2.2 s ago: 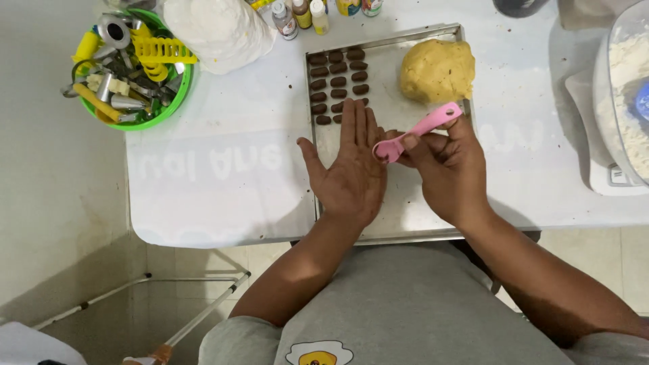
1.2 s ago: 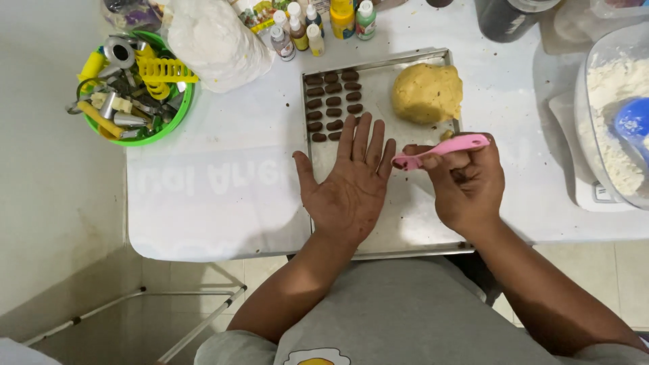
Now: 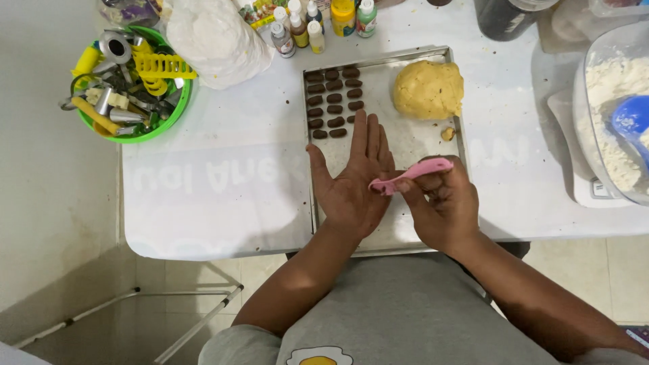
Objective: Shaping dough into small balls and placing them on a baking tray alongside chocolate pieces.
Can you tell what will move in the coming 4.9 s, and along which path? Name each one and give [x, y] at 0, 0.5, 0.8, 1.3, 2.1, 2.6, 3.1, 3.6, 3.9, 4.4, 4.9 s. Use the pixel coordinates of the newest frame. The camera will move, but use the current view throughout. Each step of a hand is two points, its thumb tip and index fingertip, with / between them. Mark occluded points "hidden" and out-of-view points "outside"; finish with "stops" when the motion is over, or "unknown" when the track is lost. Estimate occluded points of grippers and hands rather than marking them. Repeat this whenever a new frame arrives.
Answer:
pink measuring spoon: [411, 174] [391, 197] [427, 184] [398, 199] [455, 155] [477, 156] [420, 189] [486, 164] [508, 161] [527, 167] [438, 171]
left hand: [312, 146]/[364, 109] [331, 137]/[377, 122] [303, 134]/[353, 105] [291, 146]/[327, 109] [420, 206]/[367, 102] [403, 154]/[357, 90] [429, 173]/[436, 151] [293, 133]/[399, 103] [346, 160]/[383, 168] [425, 190]/[425, 183] [444, 191]/[431, 187]
right hand: [400, 182]/[409, 178] [392, 181]/[396, 174] [408, 180]/[400, 172] [391, 189]/[392, 182] [452, 160]/[461, 151] [481, 158]/[481, 144] [437, 174]/[416, 174] [493, 170]/[485, 160] [516, 164]/[510, 165] [527, 172]/[530, 166] [444, 175]/[437, 171]

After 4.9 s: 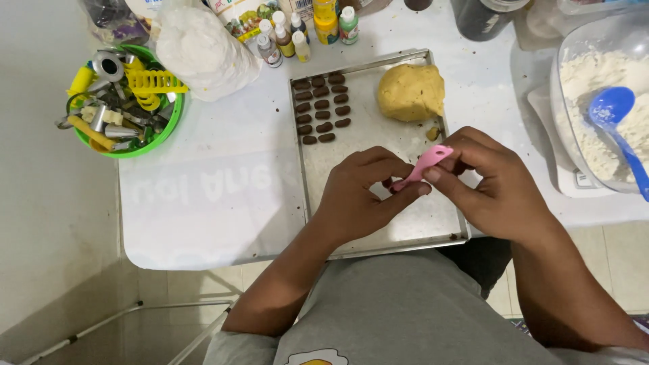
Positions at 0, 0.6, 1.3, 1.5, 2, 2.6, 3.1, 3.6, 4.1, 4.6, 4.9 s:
pink measuring spoon: [421, 168] [390, 168] [349, 153] [349, 153] [367, 166] [387, 183] [402, 205] [410, 207] [384, 180] [387, 173] [381, 170]
left hand: [427, 187]/[415, 184] [408, 180]/[409, 182] [352, 151]/[346, 143] [340, 148]/[344, 144] [380, 168]/[351, 168] [386, 186]/[388, 199] [401, 201]/[392, 235] [411, 209]/[400, 238] [384, 191]/[395, 190] [386, 182]/[390, 201] [379, 172]/[384, 193]
right hand: [428, 172]/[420, 169] [588, 142]/[426, 106] [592, 125]/[445, 99] [449, 158]/[435, 124] [418, 164]/[413, 148] [412, 175]/[408, 157] [416, 195]/[394, 184] [439, 197]/[412, 180] [477, 177]/[433, 128] [468, 181]/[451, 119] [403, 212]/[409, 181]

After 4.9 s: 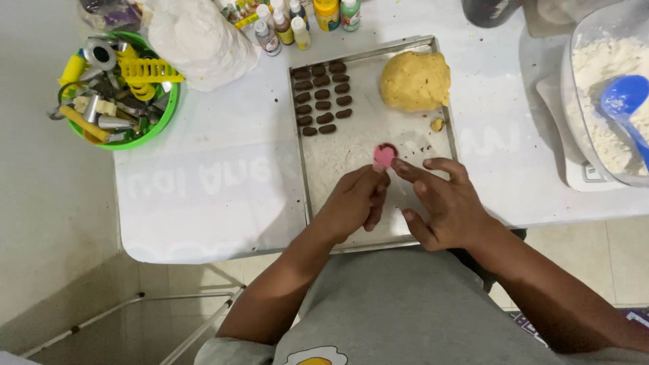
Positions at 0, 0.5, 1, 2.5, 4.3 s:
pink measuring spoon: [381, 165] [414, 169] [438, 221] stops
left hand: [379, 168]/[385, 189] [412, 194]/[425, 156] [422, 205]/[427, 172] [370, 169]/[372, 157] [344, 244]/[350, 202]
right hand: [404, 209]/[410, 177] [473, 142]/[480, 106] [470, 130]/[465, 106] [440, 115]/[449, 106] [438, 118]/[443, 108]

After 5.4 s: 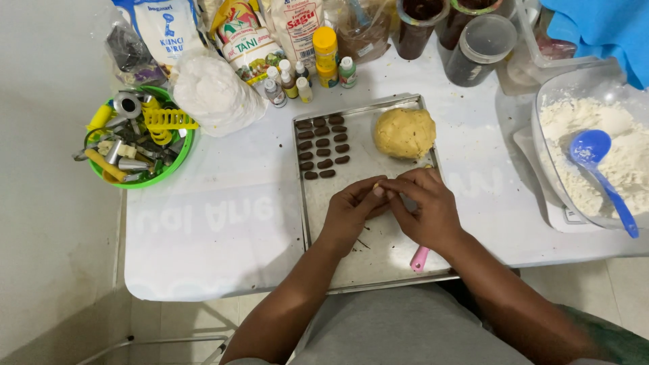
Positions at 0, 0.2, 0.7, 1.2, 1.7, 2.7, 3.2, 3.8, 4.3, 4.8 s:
left hand: [382, 188]/[384, 176] [382, 190]/[383, 178] [376, 189]/[375, 186] [373, 184]/[377, 187] [374, 186]/[382, 191] [383, 192]/[380, 184] [377, 192]/[383, 179] [307, 171]/[354, 148] [296, 176]/[345, 145] [292, 179]/[345, 146]
right hand: [391, 190]/[383, 185] [392, 192]/[383, 185] [385, 196]/[384, 186] [383, 197]/[382, 186] [385, 195]/[387, 182] [386, 197]/[383, 184] [387, 196]/[382, 187] [343, 239]/[335, 217] [343, 253]/[331, 219] [346, 242]/[334, 211]

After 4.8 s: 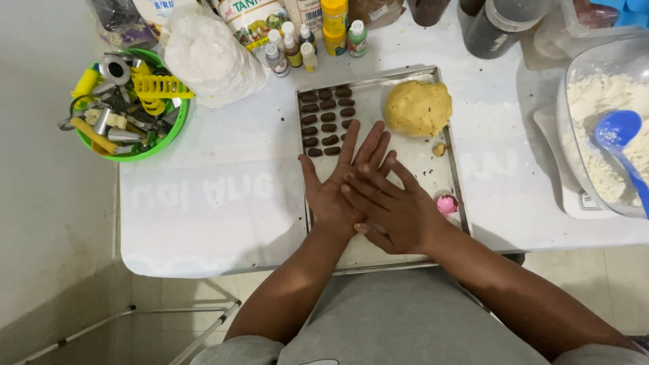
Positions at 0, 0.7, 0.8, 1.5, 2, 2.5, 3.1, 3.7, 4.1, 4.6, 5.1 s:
small piece of yellow dough: hidden [363, 191] [362, 193] hidden hidden hidden hidden [355, 183] [354, 184] [353, 185] [348, 189]
left hand: [297, 155]/[354, 120] [300, 153]/[362, 122] [300, 153]/[361, 122] [308, 155]/[371, 127] [299, 153]/[355, 122] stops
right hand: [352, 224]/[341, 190] [366, 198]/[368, 185] [368, 198]/[366, 188] [364, 204]/[354, 195] [352, 230]/[346, 211] [353, 228]/[344, 199] [357, 239]/[345, 213] [362, 216]/[354, 182] [358, 229]/[347, 192] [363, 229]/[357, 180] [356, 232]/[348, 190]

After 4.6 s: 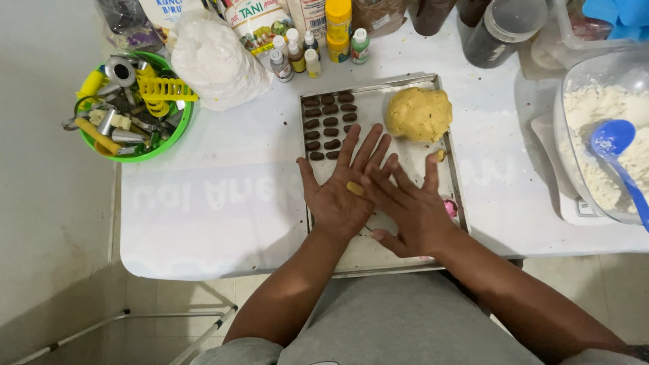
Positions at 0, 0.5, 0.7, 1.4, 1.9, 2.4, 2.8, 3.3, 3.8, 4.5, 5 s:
small piece of yellow dough: [355, 188] [350, 191] [350, 189] [349, 201] [355, 200] [347, 189] [314, 176] [308, 174] [310, 173] stops
left hand: [297, 157]/[358, 124] [298, 158]/[359, 126] [298, 160]/[357, 127] [298, 160]/[355, 130] [296, 166]/[358, 133] [255, 183]/[297, 140] [219, 209]/[254, 166] [224, 209]/[260, 173] [227, 206]/[269, 179] [211, 195]/[239, 181] [213, 193]/[243, 181]
right hand: [365, 232]/[359, 183] [358, 235]/[350, 193] [358, 233]/[348, 195] [356, 233]/[342, 204] [359, 204]/[359, 185] [355, 195]/[352, 183] [328, 176]/[327, 169] [320, 173]/[321, 165] [323, 175]/[323, 161] [433, 141]/[438, 113] [427, 137]/[436, 123]

